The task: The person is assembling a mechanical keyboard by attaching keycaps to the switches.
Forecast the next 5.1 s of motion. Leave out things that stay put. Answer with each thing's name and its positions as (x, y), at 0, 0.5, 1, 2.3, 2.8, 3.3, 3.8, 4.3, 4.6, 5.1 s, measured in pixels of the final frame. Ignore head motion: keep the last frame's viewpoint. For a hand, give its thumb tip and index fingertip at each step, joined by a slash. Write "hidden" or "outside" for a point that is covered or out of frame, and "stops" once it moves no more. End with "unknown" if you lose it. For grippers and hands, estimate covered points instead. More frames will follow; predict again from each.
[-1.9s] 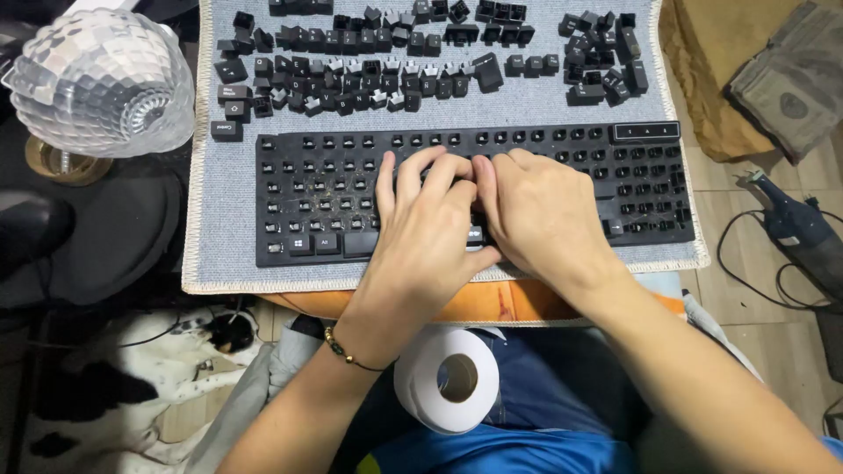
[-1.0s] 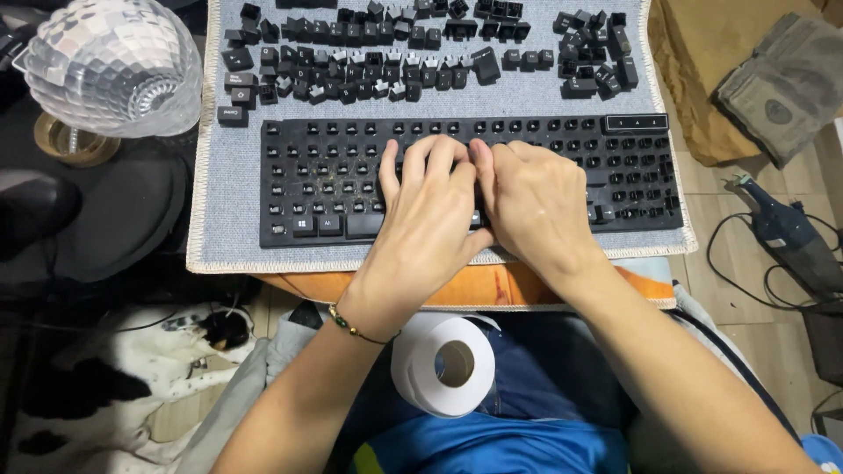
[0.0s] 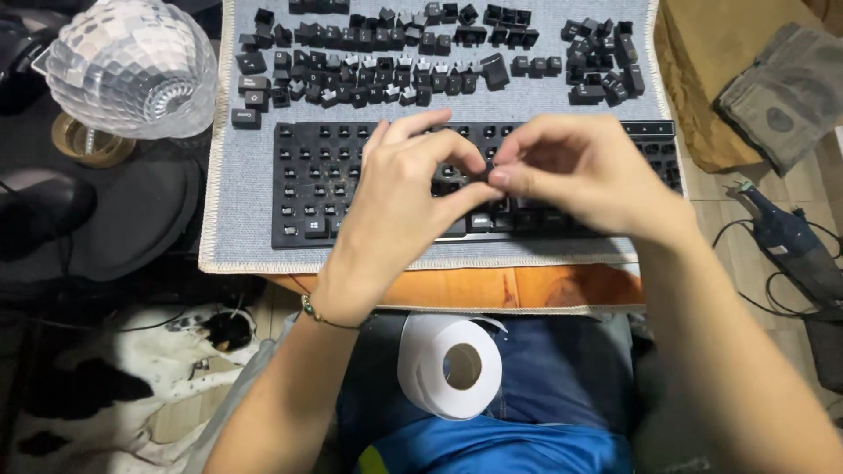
small black keycap: (490, 172) (438, 102) stops
long black Shift keycap: hidden (530, 205) hidden hidden hidden hidden (532, 175) (487, 94) (469, 100) (471, 98)
left hand: (495, 192)/(475, 178) (424, 169)/(419, 149) (486, 194)/(477, 179) (528, 243)/(519, 187) (520, 240)/(516, 175) (524, 236)/(513, 180) (540, 208)/(529, 192) (438, 150)/(429, 114) (415, 153)/(413, 127) (424, 156)/(420, 133)
right hand: (505, 186)/(501, 170) (450, 104)/(449, 92) (516, 143)/(519, 126) (527, 166)/(533, 171) (524, 163)/(531, 168) (524, 166)/(527, 173) (535, 141)/(548, 166) (495, 103)/(503, 78) (479, 102)/(486, 89) (511, 203)/(507, 194)

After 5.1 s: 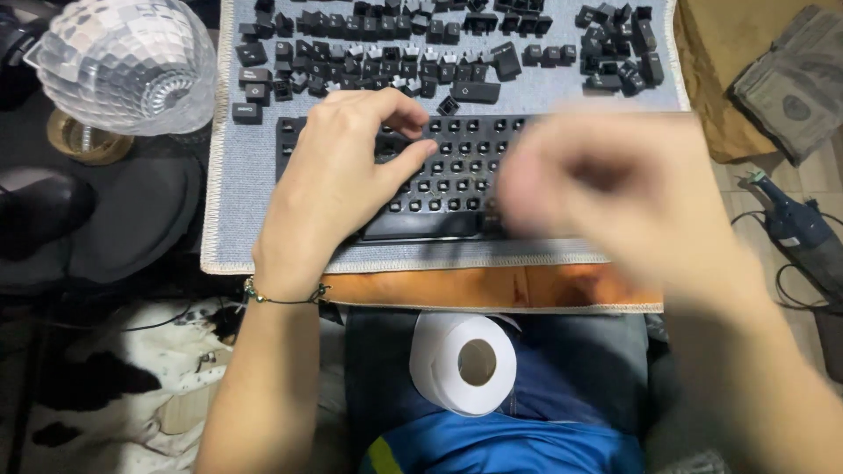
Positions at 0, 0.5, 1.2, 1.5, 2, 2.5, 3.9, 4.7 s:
small black keycap: (448, 107) (448, 107) (448, 107) (448, 107) (432, 82) (442, 82) stops
black arrow keycap: hidden (594, 195) hidden hidden hidden hidden hidden (538, 69)
left hand: (424, 150)/(419, 126) (422, 146)/(418, 122) (418, 191)/(419, 158) (407, 197)/(409, 172) (410, 193)/(405, 174) (458, 184)/(451, 152) (578, 223)/(587, 157) (520, 231)/(506, 175)
right hand: (518, 202)/(513, 193) (503, 452)/(502, 447) (506, 272)/(516, 272) (472, 95)/(456, 78) (448, 86)/(441, 78) (576, 99)/(583, 89) (590, 173)/(604, 178) (542, 71)/(558, 58)

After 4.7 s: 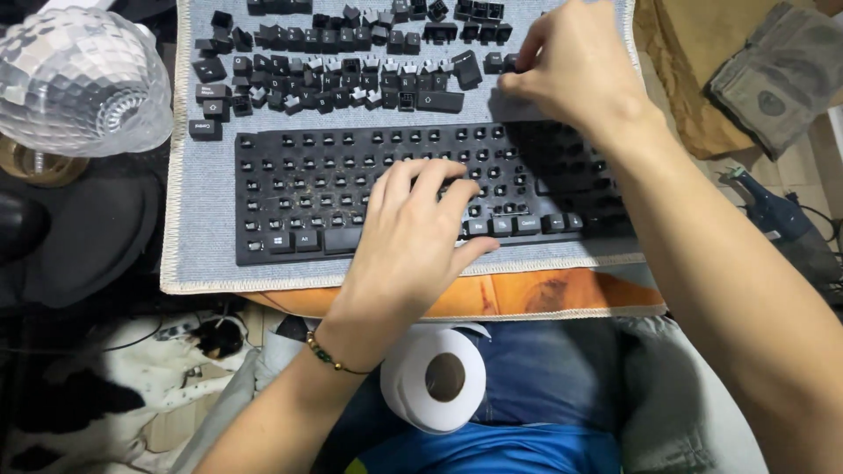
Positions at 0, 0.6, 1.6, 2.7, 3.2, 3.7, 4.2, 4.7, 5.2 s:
black arrow keycap: (553, 222) (553, 222) (552, 215) (544, 211) (537, 209) (534, 101) (482, 90) (483, 97) (483, 97)
left hand: (491, 243)/(475, 187) (495, 241)/(477, 188) (536, 237)/(534, 201) (533, 238)/(537, 202) (537, 235)/(535, 195) (541, 246)/(535, 201) (541, 241)/(536, 201) (536, 238)/(540, 197) (533, 232)/(529, 191)
right hand: (513, 82)/(529, 69) (559, 58)/(584, 59) (565, 245)/(562, 215) (555, 239)/(568, 220) (541, 237)/(553, 202) (534, 116)/(537, 79) (493, 104)/(488, 77) (579, 222)/(570, 191) (568, 246)/(553, 201)

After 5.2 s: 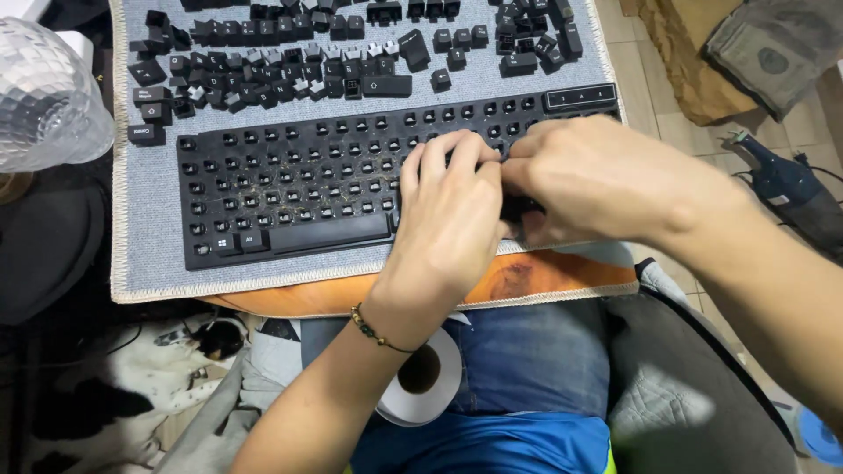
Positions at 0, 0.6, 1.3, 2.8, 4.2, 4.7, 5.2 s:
black arrow keycap: (523, 207) (518, 207) (492, 95) (462, 82) stops
black arrow keycap: (547, 200) (547, 200) (547, 200) (547, 200) (574, 161) (490, 82) (486, 78)
left hand: (501, 219)/(494, 177) (503, 224)/(492, 188) (510, 229)/(495, 209) (511, 229)/(500, 203) (528, 219)/(535, 188) (449, 241)/(449, 213) (447, 73)/(443, 55)
right hand: (539, 231)/(522, 185) (535, 230)/(525, 190) (491, 115)/(547, 70) (483, 91)/(487, 50) (579, 178)/(576, 149) (508, 94)/(508, 68) (506, 93)/(499, 63)

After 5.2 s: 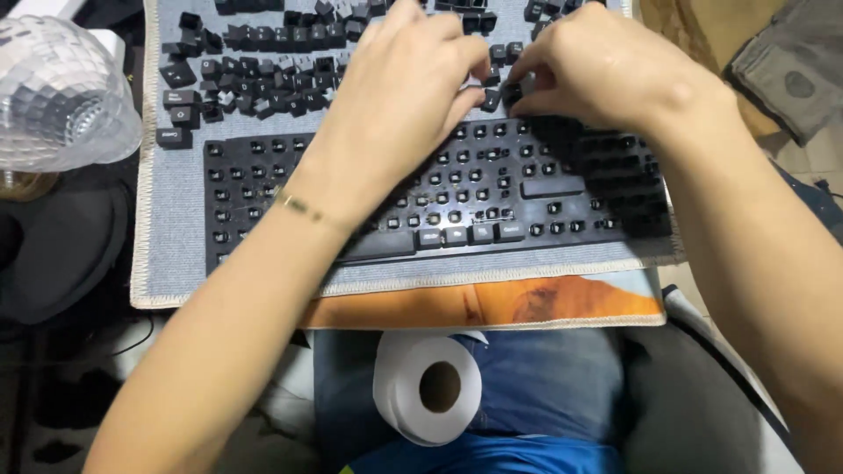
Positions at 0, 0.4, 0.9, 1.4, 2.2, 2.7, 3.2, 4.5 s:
black arrow keycap: (474, 96) (480, 99) (472, 96) (441, 88) stops
black arrow keycap: (511, 95) (505, 98) (507, 93) (477, 80) stops
black Windows keycap: hidden hidden hidden hidden (205, 259) (215, 258) (212, 259) (285, 166)
left hand: (476, 92)/(474, 74) (475, 113)/(481, 90) (477, 108)/(471, 80) (300, 235)/(271, 197) (199, 283)/(187, 249) (204, 271)/(188, 255) (201, 271)/(184, 254) (221, 309)/(197, 270)
right hand: (532, 110)/(525, 80) (521, 112)/(518, 86) (531, 114)/(521, 64) (433, 223)/(426, 169) (231, 274)/(211, 242) (245, 268)/(236, 236) (233, 255)/(217, 236) (297, 179)/(299, 149)

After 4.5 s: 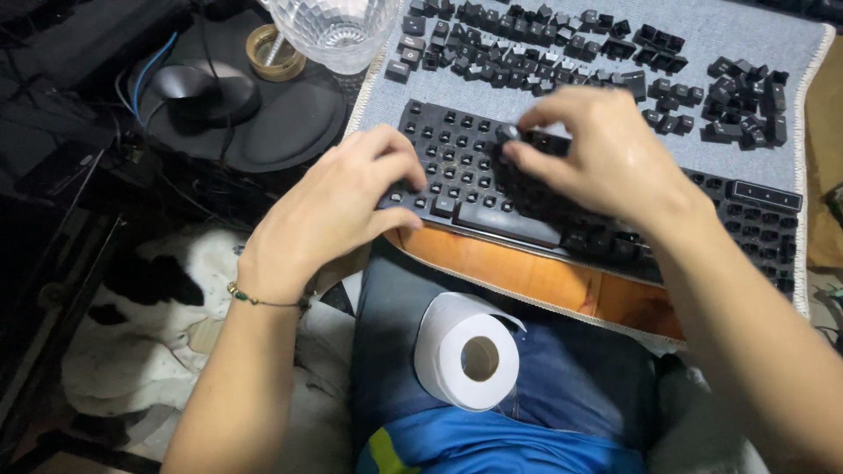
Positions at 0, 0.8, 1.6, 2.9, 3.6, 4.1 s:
black Windows keycap: (508, 133) (422, 72) (427, 80) stops
black Alt keycap: (444, 207) (444, 207) (445, 207) (462, 158) (450, 80) (450, 84)
left hand: (416, 228)/(417, 187) (429, 227)/(407, 117) (435, 222)/(437, 201) (432, 224)/(440, 147) (437, 225)/(436, 139) (437, 229)/(446, 154)
right hand: (517, 147)/(526, 124) (433, 88)/(437, 63) (458, 227)/(456, 198) (471, 174)/(470, 152) (460, 90)/(465, 64) (483, 124)/(498, 90)

